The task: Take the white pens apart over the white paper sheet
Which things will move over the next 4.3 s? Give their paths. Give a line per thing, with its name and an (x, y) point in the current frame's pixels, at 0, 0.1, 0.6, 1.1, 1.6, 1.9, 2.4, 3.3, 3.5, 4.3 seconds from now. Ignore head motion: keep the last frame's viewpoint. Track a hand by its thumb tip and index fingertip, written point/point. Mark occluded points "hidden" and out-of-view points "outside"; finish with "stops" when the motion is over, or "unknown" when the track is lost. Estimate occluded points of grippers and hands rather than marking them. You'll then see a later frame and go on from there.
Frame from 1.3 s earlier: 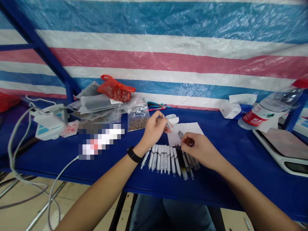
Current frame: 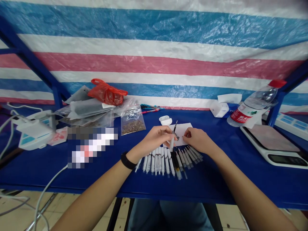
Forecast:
translucent pen front barrel: (172, 142) (173, 144) (175, 157) (175, 158) (173, 158) (173, 153) (173, 136) (196, 120) (194, 121) (176, 128)
black ink refill: (175, 128) (176, 129) (183, 141) (183, 142) (181, 140) (179, 137) (174, 125) (183, 133) (183, 133) hidden
left hand: (175, 136)/(174, 140) (177, 138)/(174, 141) (183, 150)/(178, 151) (184, 152)/(181, 153) (182, 149)/(179, 151) (180, 145)/(179, 148) (178, 134)/(173, 137) (182, 145)/(180, 146) (181, 144)/(180, 145) (173, 141)/(172, 132)
right hand: (184, 138)/(184, 139) (185, 138)/(185, 139) (191, 124)/(193, 128) (188, 128)/(188, 134) (184, 130)/(185, 135) (183, 130)/(179, 131) (169, 144)/(175, 146) (189, 125)/(192, 129) (186, 128)/(189, 131) (176, 133)/(176, 135)

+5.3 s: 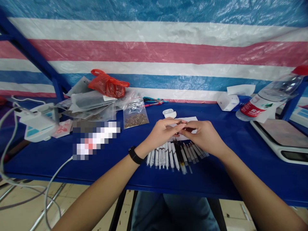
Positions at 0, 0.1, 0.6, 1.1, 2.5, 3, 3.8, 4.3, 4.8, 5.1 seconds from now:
translucent pen front barrel: (180, 123) (180, 122) (166, 109) (146, 102) (157, 108) (159, 109) (161, 109) stops
white pen rear barrel: hidden hidden (143, 156) hidden (166, 120) (175, 121) (174, 121) (173, 119) stops
left hand: (186, 126)/(188, 125) (186, 126)/(188, 126) (173, 109)/(174, 110) (154, 99)/(153, 102) (157, 102)/(159, 102) (164, 107)/(164, 106) (165, 107)/(164, 108) (164, 107)/(163, 107) (165, 106)/(163, 107) (166, 108)/(166, 108)
right hand: (179, 129)/(178, 136) (179, 129)/(178, 136) (185, 127)/(183, 130) (142, 151)/(144, 153) (172, 127)/(173, 129) (179, 116)/(179, 127) (176, 120)/(173, 129) (175, 121)/(173, 126) (175, 121)/(174, 127) (175, 121)/(175, 130)

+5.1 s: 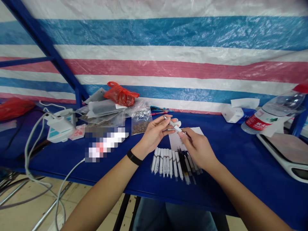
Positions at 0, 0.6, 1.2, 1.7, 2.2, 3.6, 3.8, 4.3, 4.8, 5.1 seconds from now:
white pen rear barrel: (177, 128) (172, 137) hidden hidden (142, 139) stops
black ink refill: hidden hidden hidden hidden hidden hidden hidden (185, 164) (185, 154) (194, 150)
left hand: (172, 119)/(171, 119) (167, 115)/(172, 112) (161, 129)/(162, 126) (162, 133)/(159, 139) (177, 136)/(181, 131) (175, 133)/(173, 137) (171, 130)/(169, 134) (173, 132)/(169, 135) (178, 134)/(178, 136) (181, 135)/(181, 136)
right hand: (180, 131)/(179, 139) (180, 133)/(178, 142) (184, 138)/(185, 139) (185, 139)/(185, 140) (183, 135)/(183, 137) (183, 137)/(184, 142) (181, 150)/(186, 154) (182, 152)/(184, 154) (182, 145)/(184, 147) (186, 141)/(189, 143)

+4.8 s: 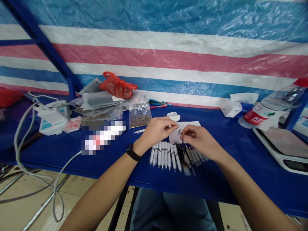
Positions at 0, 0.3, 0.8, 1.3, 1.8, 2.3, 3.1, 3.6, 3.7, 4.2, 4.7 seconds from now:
white pen rear barrel: (152, 155) (152, 155) (152, 155) (152, 155) (152, 155) (152, 155) (151, 146) (191, 129) (189, 129) (187, 134) (187, 128)
black ink refill: (183, 146) (193, 142) (198, 143) (196, 142) hidden hidden (194, 129) (227, 113) (230, 115) (212, 117) (198, 115)
left hand: (177, 127)/(177, 129) (181, 127)/(180, 129) (180, 127)/(181, 129) (180, 128)/(181, 131) (178, 128)/(176, 134) (180, 125)/(180, 124) (147, 148)/(147, 150) (188, 131)/(192, 129) (188, 130)/(193, 128) (189, 133)/(193, 131) (189, 130)/(191, 126)
right hand: (181, 137)/(183, 139) (185, 134)/(188, 135) (186, 133)/(188, 135) (182, 133)/(186, 136) (179, 131)/(177, 132) (182, 126)/(179, 126) (189, 121)/(187, 119) (229, 105)/(229, 103) (237, 105)/(240, 100) (220, 110)/(223, 105) (197, 117)/(199, 113)

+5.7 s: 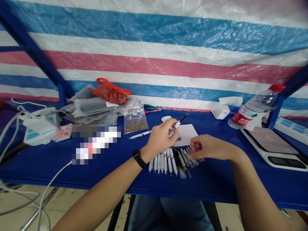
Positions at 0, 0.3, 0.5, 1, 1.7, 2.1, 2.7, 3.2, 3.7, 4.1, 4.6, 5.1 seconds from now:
white pen rear barrel: (174, 128) (175, 128) (175, 130) (178, 132) (182, 128) (182, 127) (181, 129) (181, 129) (184, 129) (184, 130) (183, 129) (164, 122)
black ink refill: (184, 118) (184, 119) (187, 121) (190, 126) hidden hidden hidden hidden hidden hidden hidden hidden
translucent pen front barrel: (185, 158) (185, 156) (199, 127) (212, 118) (195, 125) (192, 123) (191, 126) (190, 126) (192, 127) (191, 127) (188, 127) (172, 118)
left hand: (175, 129)/(177, 125) (175, 130)/(177, 125) (176, 131)/(178, 127) (177, 132)/(180, 130) (183, 132)/(183, 129) (181, 130)/(181, 126) (182, 133)/(182, 131) (180, 132)/(179, 132) (181, 133)/(180, 132) (178, 133)/(177, 134) (172, 132)/(175, 133) (160, 125)/(160, 125)
right hand: (187, 157)/(196, 154) (187, 160)/(191, 160) (199, 129)/(202, 129) (213, 116)/(217, 117) (193, 124)/(198, 131) (197, 118)/(194, 121) (196, 117)/(197, 126) (193, 117)/(197, 133) (193, 114)/(199, 135) (192, 119)/(199, 134) (191, 119)/(199, 140) (187, 123)/(190, 139)

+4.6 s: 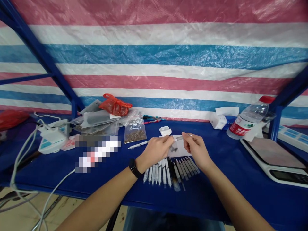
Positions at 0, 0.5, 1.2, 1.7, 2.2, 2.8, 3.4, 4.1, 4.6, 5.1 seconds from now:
white pen rear barrel: (174, 140) (159, 133) hidden hidden hidden hidden hidden hidden (131, 149) (131, 149)
translucent pen front barrel: (180, 138) (167, 129) (151, 144) (153, 144) (153, 144) (153, 144) hidden hidden hidden hidden
white pen rear barrel: (146, 175) (146, 175) (146, 175) (139, 167) (139, 165) (141, 159) (144, 156) (145, 155) (161, 146) (161, 145)
black ink refill: hidden hidden hidden hidden hidden hidden hidden (170, 164) (178, 139) (181, 138)
left hand: (167, 142)/(170, 144) (157, 135)/(157, 136) (145, 148)/(144, 146) (148, 161)/(141, 162) (148, 158)/(144, 160) (150, 153)/(146, 152) (154, 150)/(149, 148) (154, 148)/(150, 147) (165, 144)/(165, 146) (164, 144)/(166, 145)
right hand: (181, 131)/(190, 151) (177, 134)/(182, 150) (180, 136)/(186, 147) (171, 165)/(173, 166) (168, 162)/(171, 164) (168, 162)/(170, 164) (167, 162)/(170, 163) (168, 153)/(170, 154) (187, 134)/(190, 137) (190, 133)/(195, 137)

